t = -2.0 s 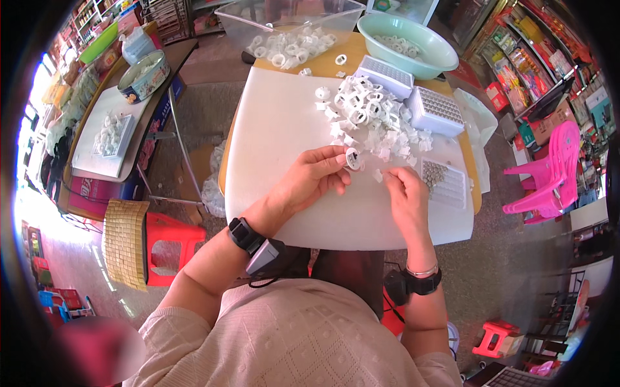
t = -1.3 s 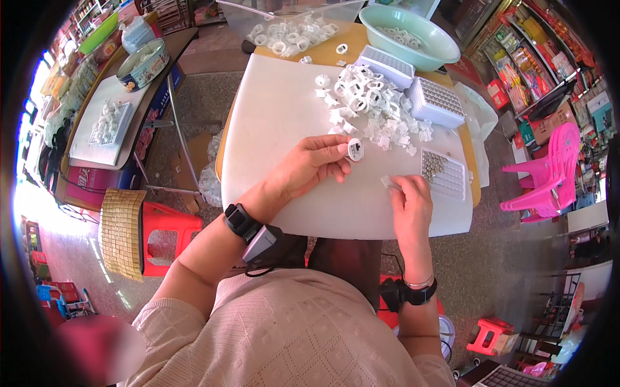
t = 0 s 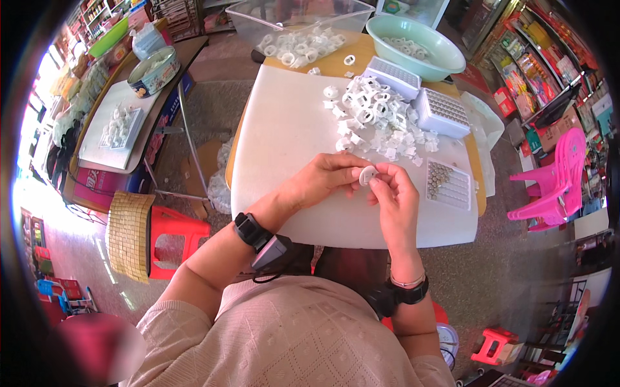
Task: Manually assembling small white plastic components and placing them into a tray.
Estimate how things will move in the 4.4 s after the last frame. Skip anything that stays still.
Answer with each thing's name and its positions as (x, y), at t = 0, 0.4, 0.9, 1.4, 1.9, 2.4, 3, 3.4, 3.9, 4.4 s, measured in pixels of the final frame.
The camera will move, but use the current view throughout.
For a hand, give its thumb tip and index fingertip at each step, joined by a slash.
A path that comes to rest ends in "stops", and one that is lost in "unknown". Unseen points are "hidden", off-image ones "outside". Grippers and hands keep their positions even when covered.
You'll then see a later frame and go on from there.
white plastic ring housing: (367, 175) (368, 175) (370, 171) (393, 131) (434, 136) (375, 40) hidden hidden hidden hidden
white plastic ring housing: hidden hidden hidden hidden hidden hidden hidden hidden (355, 131) (380, 152)
left hand: (361, 172)/(371, 167) (360, 176)/(366, 169) (362, 174)/(367, 169) (384, 133)/(390, 123) (426, 139)/(433, 132) (367, 36)/(375, 34) (402, 38)/(401, 33) (354, 126)/(358, 122) (347, 130)/(349, 127) (372, 145)/(383, 143)
right hand: (374, 179)/(378, 170) (375, 178)/(378, 172) (373, 176)/(377, 168) (320, 256)/(320, 237) (403, 248)/(407, 246) (357, 291)/(358, 271) (410, 271)/(409, 257) (416, 228)/(411, 223) (365, 149)/(365, 142) (401, 158)/(402, 147)

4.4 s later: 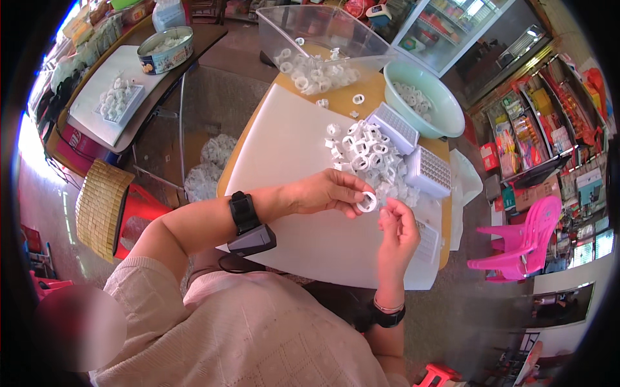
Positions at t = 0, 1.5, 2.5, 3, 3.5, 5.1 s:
white plastic ring housing: (366, 201) (361, 210) (364, 214) (361, 223) stops
silver button battery: hidden hidden (380, 232) (363, 224) hidden hidden
left hand: (361, 195)/(370, 193) (356, 204)/(367, 205) (358, 209)/(370, 209) (360, 220)/(373, 211) (356, 218)/(367, 217) (358, 213)/(368, 215)
right hand: (384, 213)/(387, 202) (415, 238)/(418, 236) (381, 235)/(385, 232) (365, 228)/(372, 223) (415, 245)/(420, 243) (366, 225)/(372, 223)

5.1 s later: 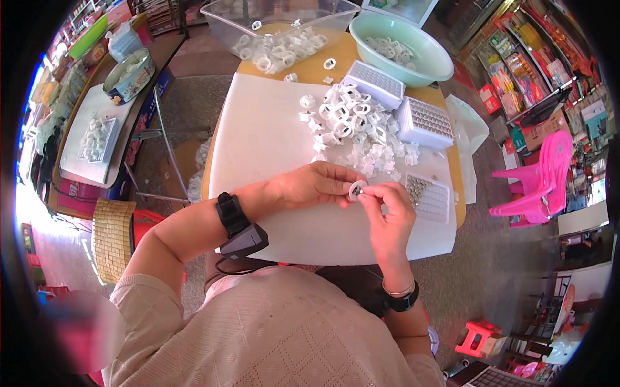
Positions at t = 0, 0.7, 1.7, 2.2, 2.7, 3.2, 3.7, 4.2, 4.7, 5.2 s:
white plastic ring housing: (357, 190) (355, 199) (353, 192) (357, 192) (364, 190) (358, 178) (358, 173) (359, 174) (359, 174) (359, 179)
small translucent plastic cover: hidden hidden hidden hidden hidden hidden (380, 179) (374, 190) (363, 200) (370, 186)
left hand: (351, 184)/(365, 184) (354, 197)/(367, 175) (352, 190)/(363, 185) (357, 187)/(367, 185) (355, 182)/(366, 187) (349, 174)/(359, 174) (346, 169)/(355, 169) (348, 170)/(357, 169) (348, 171)/(358, 169) (350, 177)/(362, 172)
right hand: (363, 196)/(368, 192) (364, 204)/(362, 192) (358, 197)/(362, 181) (353, 201)/(361, 181) (373, 190)/(371, 189) (391, 174)/(391, 163) (385, 186)/(386, 176) (379, 198)/(381, 194) (372, 206)/(372, 196) (381, 194)/(381, 188)

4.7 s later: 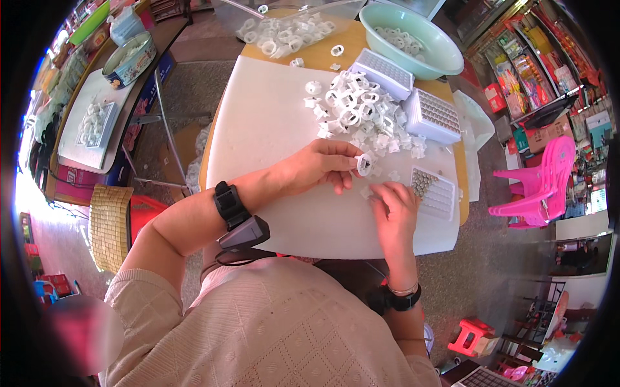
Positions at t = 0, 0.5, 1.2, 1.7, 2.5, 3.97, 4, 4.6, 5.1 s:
white plastic ring housing: (364, 164) (364, 170) (367, 173) (362, 172) (363, 181) (367, 162) (367, 163) (374, 170) (358, 162)
small translucent plastic cover: (367, 193) (376, 178) (370, 173) hidden hidden hidden hidden hidden hidden
left hand: (354, 161)/(364, 159) (355, 167)/(367, 163) (359, 170)/(370, 167) (354, 174)/(364, 166) (356, 176)/(364, 171) (356, 155)/(361, 154) (356, 156)/(360, 155) (360, 164)/(368, 158) (353, 161)/(361, 158)
right hand: (376, 198)/(376, 188) (386, 187)/(387, 181) (373, 179)/(376, 175) (366, 180)/(370, 176) (372, 184)/(376, 180) (376, 164)/(370, 159) (376, 166)/(369, 160) (383, 172)/(379, 169) (434, 195)/(435, 191)

